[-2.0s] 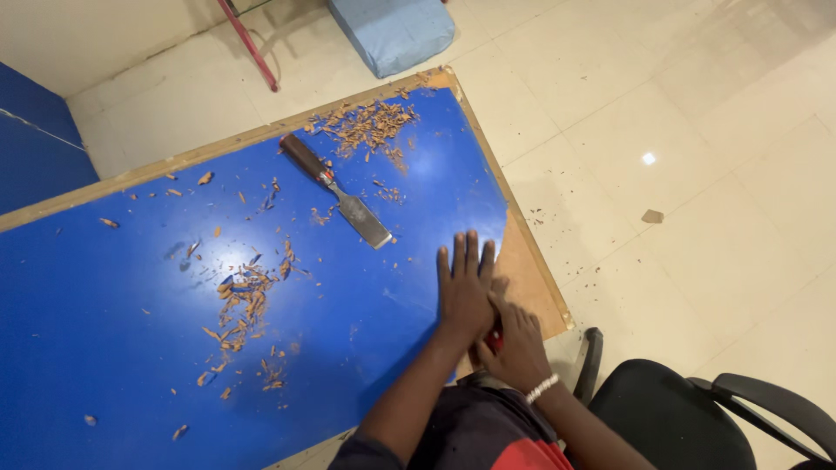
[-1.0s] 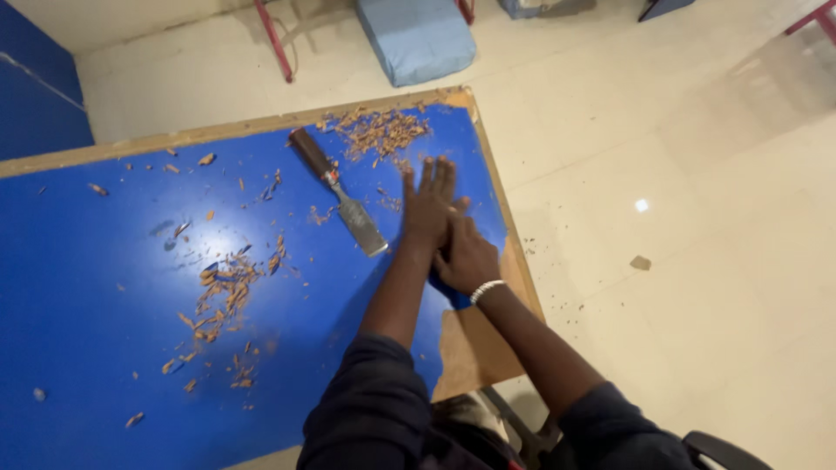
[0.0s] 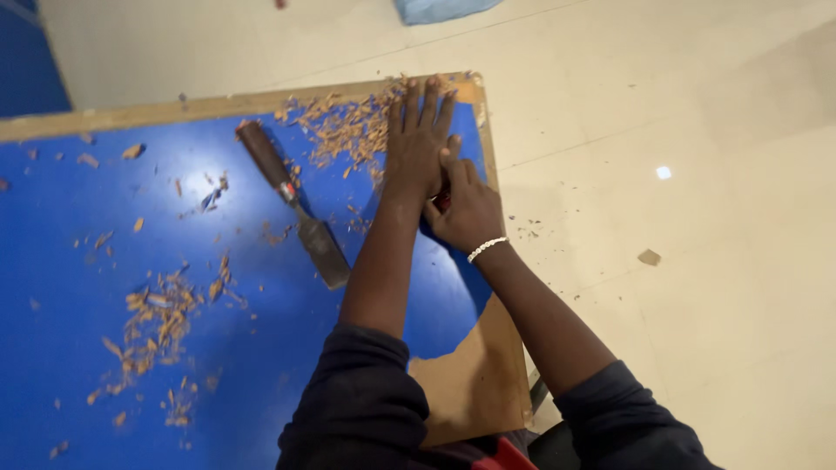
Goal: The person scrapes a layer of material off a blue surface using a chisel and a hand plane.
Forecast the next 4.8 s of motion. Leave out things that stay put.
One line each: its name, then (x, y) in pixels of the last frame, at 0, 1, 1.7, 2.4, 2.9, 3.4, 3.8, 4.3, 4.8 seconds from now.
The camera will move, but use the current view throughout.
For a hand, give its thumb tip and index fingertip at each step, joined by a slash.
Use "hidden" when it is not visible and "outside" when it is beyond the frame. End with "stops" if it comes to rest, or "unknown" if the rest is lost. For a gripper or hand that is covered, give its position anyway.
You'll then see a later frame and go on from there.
wide chisel with dark handle: (297, 206) (297, 206) (297, 206) (297, 206) (297, 206) (297, 206) (297, 206) (297, 206) (279, 180)
small black hand plane with red knob: (439, 183) (433, 278) (422, 233) (430, 307) (426, 291) (419, 272) (298, 335) (222, 320) (120, 289)
left hand: (456, 136)/(448, 92) (455, 295)/(453, 263) (447, 231)/(437, 198) (428, 308)/(433, 274) (430, 302)/(430, 255) (428, 299)/(414, 251) (290, 321)/(266, 289) (247, 323)/(217, 303) (165, 303)/(118, 299)
right hand: (425, 203)/(446, 151) (445, 278)/(447, 264) (437, 238)/(433, 218) (433, 321)/(434, 301) (434, 300)/(432, 274) (428, 290)/(430, 262) (329, 378)/(323, 330) (340, 302)/(339, 299) (292, 183)/(257, 173)

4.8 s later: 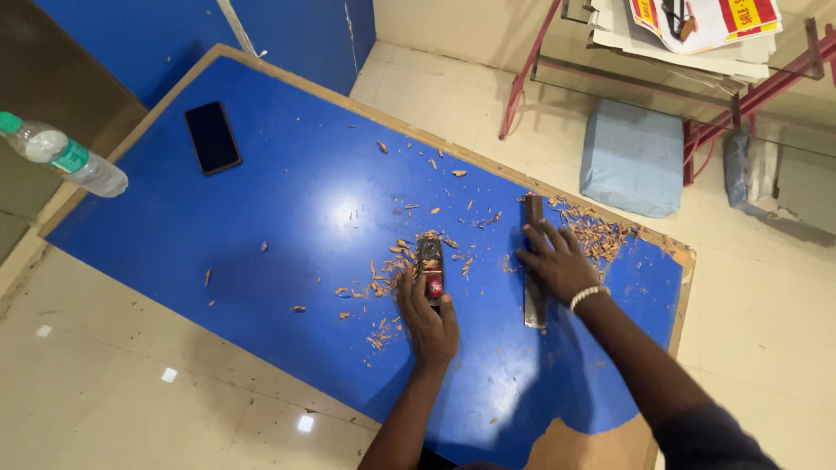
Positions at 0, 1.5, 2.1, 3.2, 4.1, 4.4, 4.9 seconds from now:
wide chisel with dark handle: (534, 261) outside outside outside outside outside outside
small black hand plane with red knob: (431, 272) (469, 354) stops
left hand: (442, 295)/(420, 276) outside outside/(602, 468) outside outside/(611, 448) outside outside/(609, 461)
right hand: (536, 267)/(518, 249) outside outside outside outside outside outside

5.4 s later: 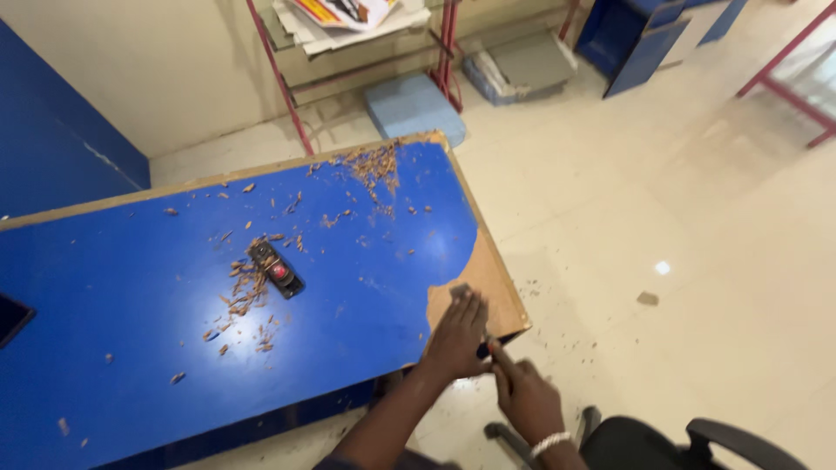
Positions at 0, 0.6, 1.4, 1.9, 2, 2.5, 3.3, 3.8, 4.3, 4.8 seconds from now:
wide chisel with dark handle: (486, 337) (481, 317) (476, 327) (467, 330) (468, 330) (469, 331) (477, 336) (474, 343) (479, 334) (481, 335)
left hand: (497, 370)/(482, 302) (494, 348)/(490, 326) (484, 354)/(485, 336) (473, 359)/(458, 296) (475, 361)/(460, 297) (478, 350)/(460, 288) (483, 375)/(469, 299) (480, 358)/(470, 295) (482, 366)/(473, 297) (489, 376)/(478, 301)
right hand: (497, 375)/(492, 345) (486, 349)/(485, 329) (483, 363)/(483, 337) (475, 361)/(475, 334) (477, 368)/(477, 340) (475, 361)/(473, 333) (482, 374)/(483, 346) (476, 368)/(477, 341) (485, 370)/(484, 342) (490, 379)/(489, 347)

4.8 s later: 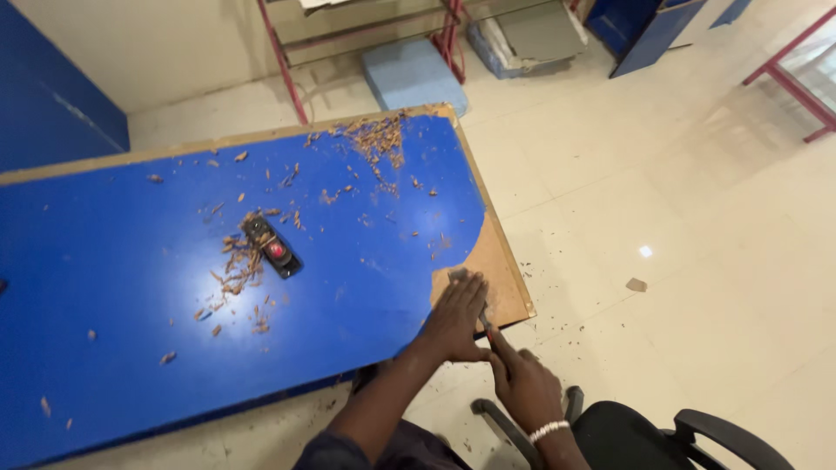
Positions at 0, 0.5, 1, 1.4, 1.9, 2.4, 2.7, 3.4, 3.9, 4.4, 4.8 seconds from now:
wide chisel with dark handle: (486, 322) (487, 317) (476, 320) (492, 327) (488, 325) (487, 311) (492, 299) (500, 324) (491, 297) (492, 284) (549, 334)
left hand: (493, 362)/(483, 288) (490, 343)/(485, 272) (475, 362)/(476, 292) (491, 353)/(481, 284) (493, 360)/(477, 283) (491, 350)/(478, 269) (486, 326)/(483, 247) (505, 365)/(498, 295) (501, 326)/(486, 262) (473, 318)/(454, 266) (487, 304)/(456, 262)
right hand: (496, 366)/(494, 334) (491, 347)/(491, 317) (483, 351)/(482, 320) (496, 364)/(498, 336) (496, 360)/(497, 330) (495, 347)/(496, 320) (502, 350)/(502, 325) (503, 359)/(505, 327) (503, 336)/(501, 311) (503, 311)/(501, 290) (559, 372)/(562, 349)

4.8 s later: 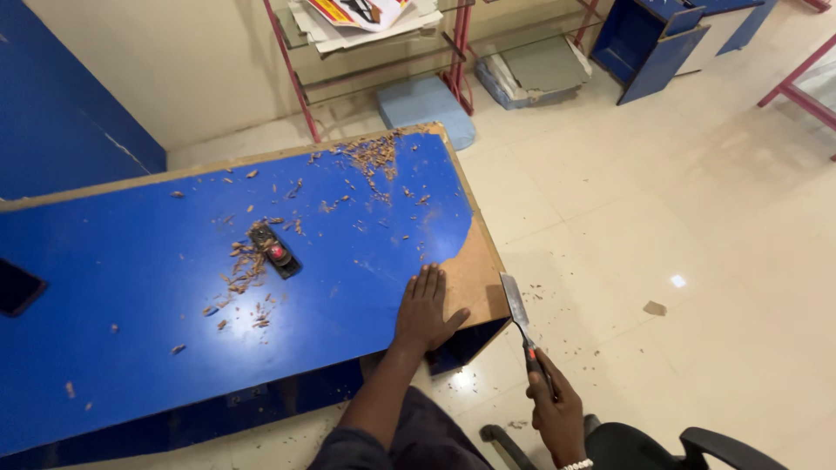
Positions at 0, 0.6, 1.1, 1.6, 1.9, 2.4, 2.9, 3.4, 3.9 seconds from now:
wide chisel with dark handle: (525, 337) (491, 320) (454, 225) (444, 211) (442, 219) (488, 267) (479, 269) (478, 279) (472, 282)
left hand: (467, 309)/(438, 270) (445, 241)/(435, 217) (426, 231)/(417, 211) (436, 239)/(402, 229) (510, 265)/(469, 257) (509, 270)/(468, 262) (503, 268)/(463, 268) (499, 269)/(482, 271) (494, 282)/(479, 272)
right hand: (533, 373)/(538, 353) (499, 353)/(507, 328) (469, 258)/(473, 229) (465, 240)/(457, 213) (468, 239)/(453, 214) (521, 264)/(497, 257) (507, 264)/(483, 259) (499, 274)/(480, 270) (501, 279)/(477, 269)

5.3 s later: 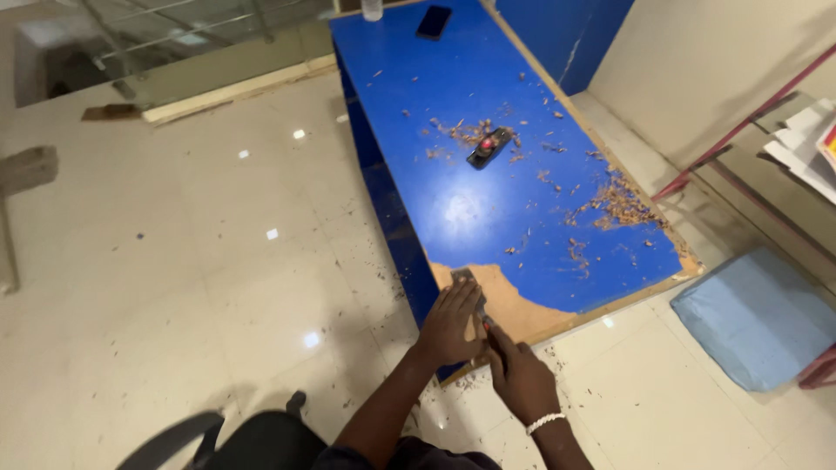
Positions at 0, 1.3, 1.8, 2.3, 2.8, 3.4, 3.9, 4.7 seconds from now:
wide chisel with dark handle: (485, 321) (483, 316) (478, 312) (481, 318) (487, 318) (492, 321) (488, 307) (508, 340)
left hand: (481, 336)/(476, 286) (487, 354)/(479, 284) (466, 343)/(472, 278) (475, 369)/(475, 287) (475, 362)/(481, 285) (486, 362)/(489, 290) (481, 307)/(485, 277) (493, 327)/(499, 306)
right hand: (493, 353)/(495, 323) (491, 354)/(491, 320) (486, 350)/(485, 316) (487, 355)/(485, 319) (489, 350)/(488, 314) (498, 356)/(500, 322) (496, 338)/(493, 309) (516, 375)/(508, 333)

